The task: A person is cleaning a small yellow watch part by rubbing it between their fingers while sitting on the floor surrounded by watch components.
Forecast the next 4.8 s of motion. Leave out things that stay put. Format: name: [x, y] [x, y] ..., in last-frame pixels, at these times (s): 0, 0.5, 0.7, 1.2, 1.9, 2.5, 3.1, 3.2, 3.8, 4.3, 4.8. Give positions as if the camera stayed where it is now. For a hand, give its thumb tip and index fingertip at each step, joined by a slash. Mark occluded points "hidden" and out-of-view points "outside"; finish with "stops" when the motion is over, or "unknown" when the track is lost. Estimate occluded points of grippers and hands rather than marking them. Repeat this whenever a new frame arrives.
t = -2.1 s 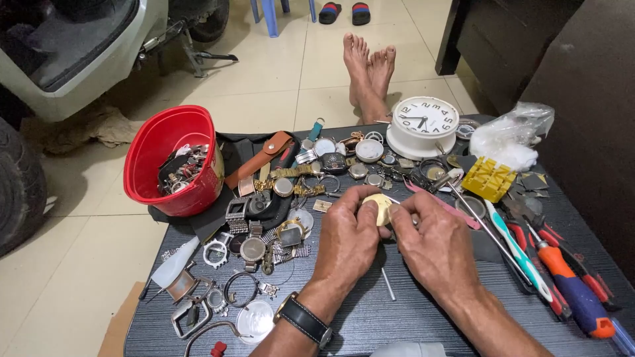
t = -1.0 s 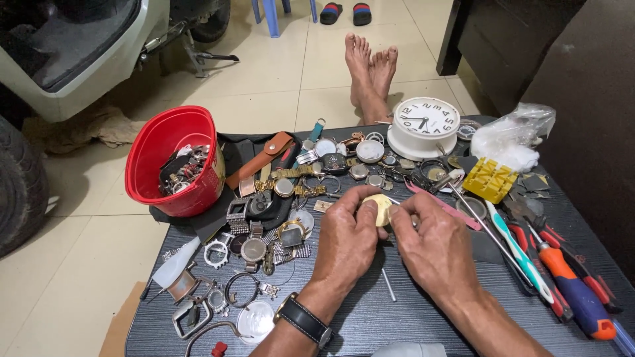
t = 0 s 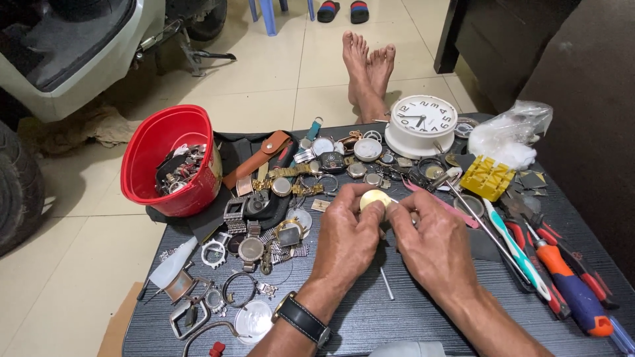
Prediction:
left hand: [378, 209]/[376, 191] [377, 206]/[380, 186] [378, 206]/[378, 185] [376, 206]/[379, 187] [377, 206]/[379, 189] [373, 204]/[376, 186] [376, 205]/[380, 189] [376, 206]/[381, 192] [377, 206]/[380, 196] [375, 203]/[380, 202] [376, 205]/[383, 207]

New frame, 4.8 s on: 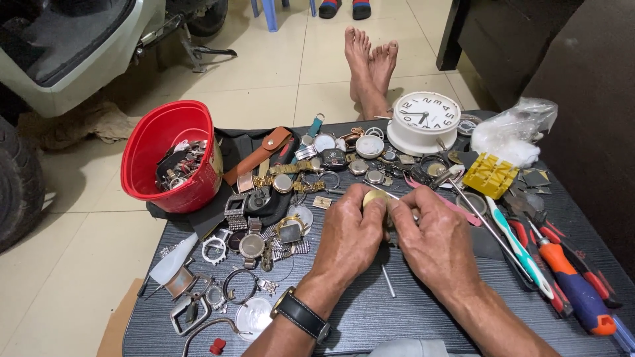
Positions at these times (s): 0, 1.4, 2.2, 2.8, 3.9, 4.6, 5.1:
left hand: [377, 203]/[384, 204] [381, 199]/[386, 209] [381, 205]/[387, 216] [383, 201]/[385, 197] [372, 197]/[368, 186] stops

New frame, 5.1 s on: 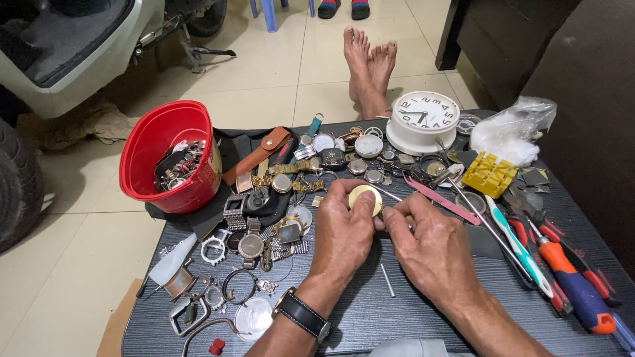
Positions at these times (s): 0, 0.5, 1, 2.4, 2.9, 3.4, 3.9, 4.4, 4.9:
left hand: [372, 197]/[369, 187] [372, 197]/[370, 186] [373, 197]/[372, 186] [375, 202]/[379, 186] [376, 202]/[378, 185] [375, 200]/[380, 185] [376, 201]/[382, 179] [379, 203]/[380, 187] [375, 203]/[380, 185]

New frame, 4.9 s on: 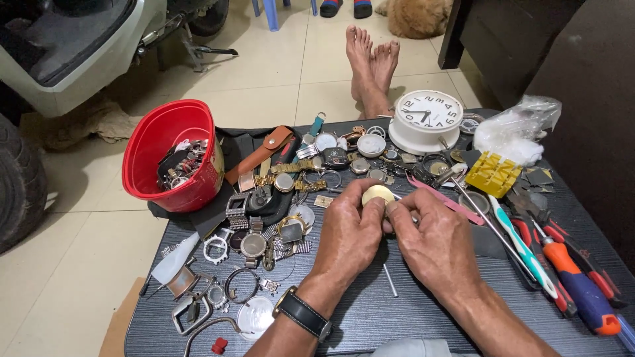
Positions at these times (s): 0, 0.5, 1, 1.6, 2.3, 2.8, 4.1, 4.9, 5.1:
left hand: [377, 203]/[382, 185] [378, 202]/[381, 182] [378, 202]/[375, 182] [378, 201]/[371, 177] [377, 202]/[382, 183] [376, 203]/[375, 183] [372, 200]/[373, 174] [372, 202]/[370, 180] [376, 204]/[374, 182]

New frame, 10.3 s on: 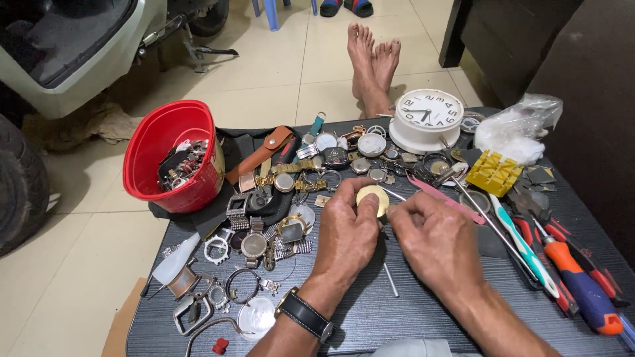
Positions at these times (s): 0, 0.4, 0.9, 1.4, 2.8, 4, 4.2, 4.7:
left hand: [373, 199]/[376, 182] [373, 200]/[378, 181] [377, 203]/[388, 184] [381, 205]/[385, 193] [375, 200]/[373, 184] [375, 202]/[371, 176] [377, 203]/[374, 180] [381, 206]/[384, 190]

